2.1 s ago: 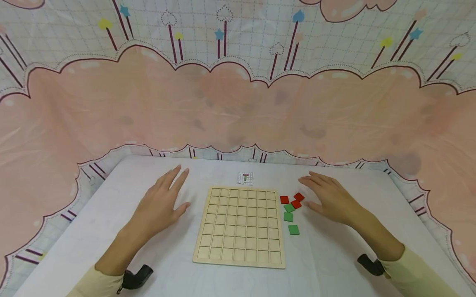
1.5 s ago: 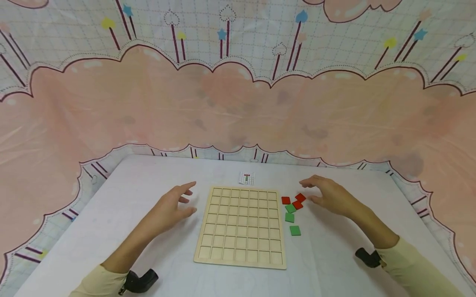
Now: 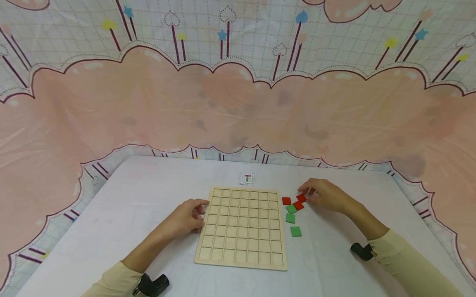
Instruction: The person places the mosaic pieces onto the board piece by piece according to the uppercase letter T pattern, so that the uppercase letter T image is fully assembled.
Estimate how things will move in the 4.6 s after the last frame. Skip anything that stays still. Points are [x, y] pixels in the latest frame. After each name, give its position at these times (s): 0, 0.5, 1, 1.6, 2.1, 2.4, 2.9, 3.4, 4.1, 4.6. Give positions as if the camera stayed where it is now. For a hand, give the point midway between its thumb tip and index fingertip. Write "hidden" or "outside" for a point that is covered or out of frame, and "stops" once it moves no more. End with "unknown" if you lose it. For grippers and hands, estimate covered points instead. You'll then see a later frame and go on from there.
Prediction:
red square mosaic tile: [301, 198] [302, 197] [302, 198] [303, 198] [303, 198] [303, 195] [295, 191] [289, 191] [279, 191] [272, 192]
right hand: [297, 196] [297, 196] [296, 198] [297, 199] [298, 200] [298, 198] [290, 193] [283, 192] [275, 193] [267, 193]

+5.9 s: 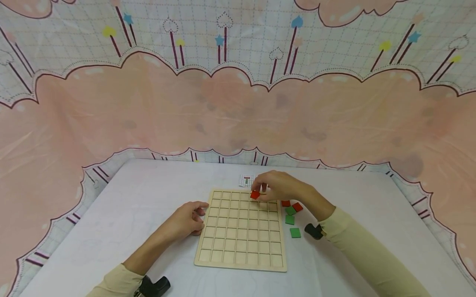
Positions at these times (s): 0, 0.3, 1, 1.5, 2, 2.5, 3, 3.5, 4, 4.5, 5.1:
red square mosaic tile: [254, 195] [251, 196] [244, 199] [241, 200] [237, 203] stops
right hand: [250, 197] [245, 197] [239, 200] [235, 202] [231, 204] [230, 205] [230, 203] [241, 200] [253, 199] [264, 200] [272, 203]

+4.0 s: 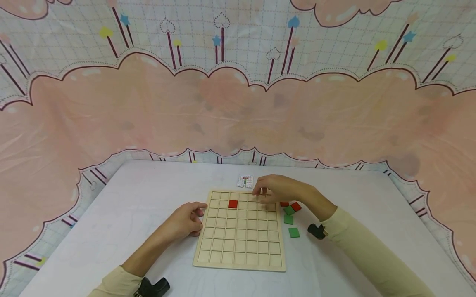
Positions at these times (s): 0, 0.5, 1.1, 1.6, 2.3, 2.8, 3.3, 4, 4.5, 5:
right hand: [251, 199] [262, 200] [271, 203] [276, 203] [280, 203] [283, 202] stops

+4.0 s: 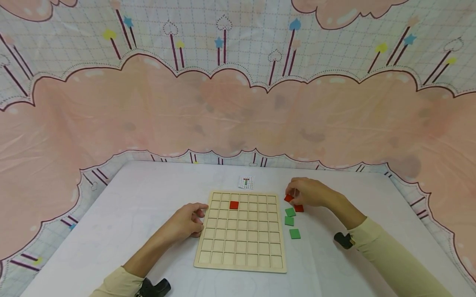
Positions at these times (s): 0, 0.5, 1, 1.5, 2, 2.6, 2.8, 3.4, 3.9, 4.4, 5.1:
red square mosaic tile: [289, 199] [289, 198] [287, 198] [285, 196] [280, 195] [275, 194] [273, 195] [267, 196] [263, 197] [258, 199] [253, 200]
right hand: [284, 200] [284, 200] [283, 200] [280, 199] [275, 197] [270, 197] [267, 197] [261, 199] [257, 199] [252, 200] [246, 202]

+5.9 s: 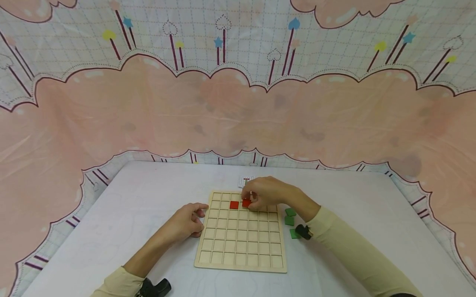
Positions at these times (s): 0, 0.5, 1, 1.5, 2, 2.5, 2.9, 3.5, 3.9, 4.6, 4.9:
right hand: [240, 204] [239, 206] [238, 206] [240, 205] [248, 205] [259, 203] [269, 204] [280, 205] [286, 206] [294, 207] [295, 208]

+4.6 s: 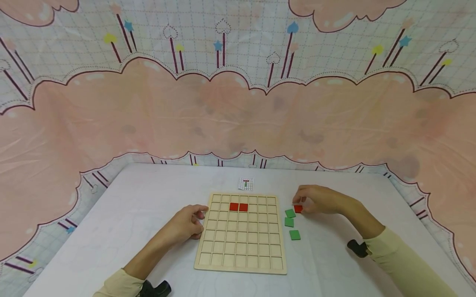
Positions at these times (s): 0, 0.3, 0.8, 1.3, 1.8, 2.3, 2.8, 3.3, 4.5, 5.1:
red square mosaic tile: [298, 209] [298, 209] [299, 209] [298, 210] [298, 210] [299, 209] [297, 206] [290, 203] [270, 204] [262, 205]
right hand: [293, 208] [294, 209] [295, 210] [293, 210] [294, 211] [294, 211] [293, 209] [285, 206] [264, 207] [256, 207]

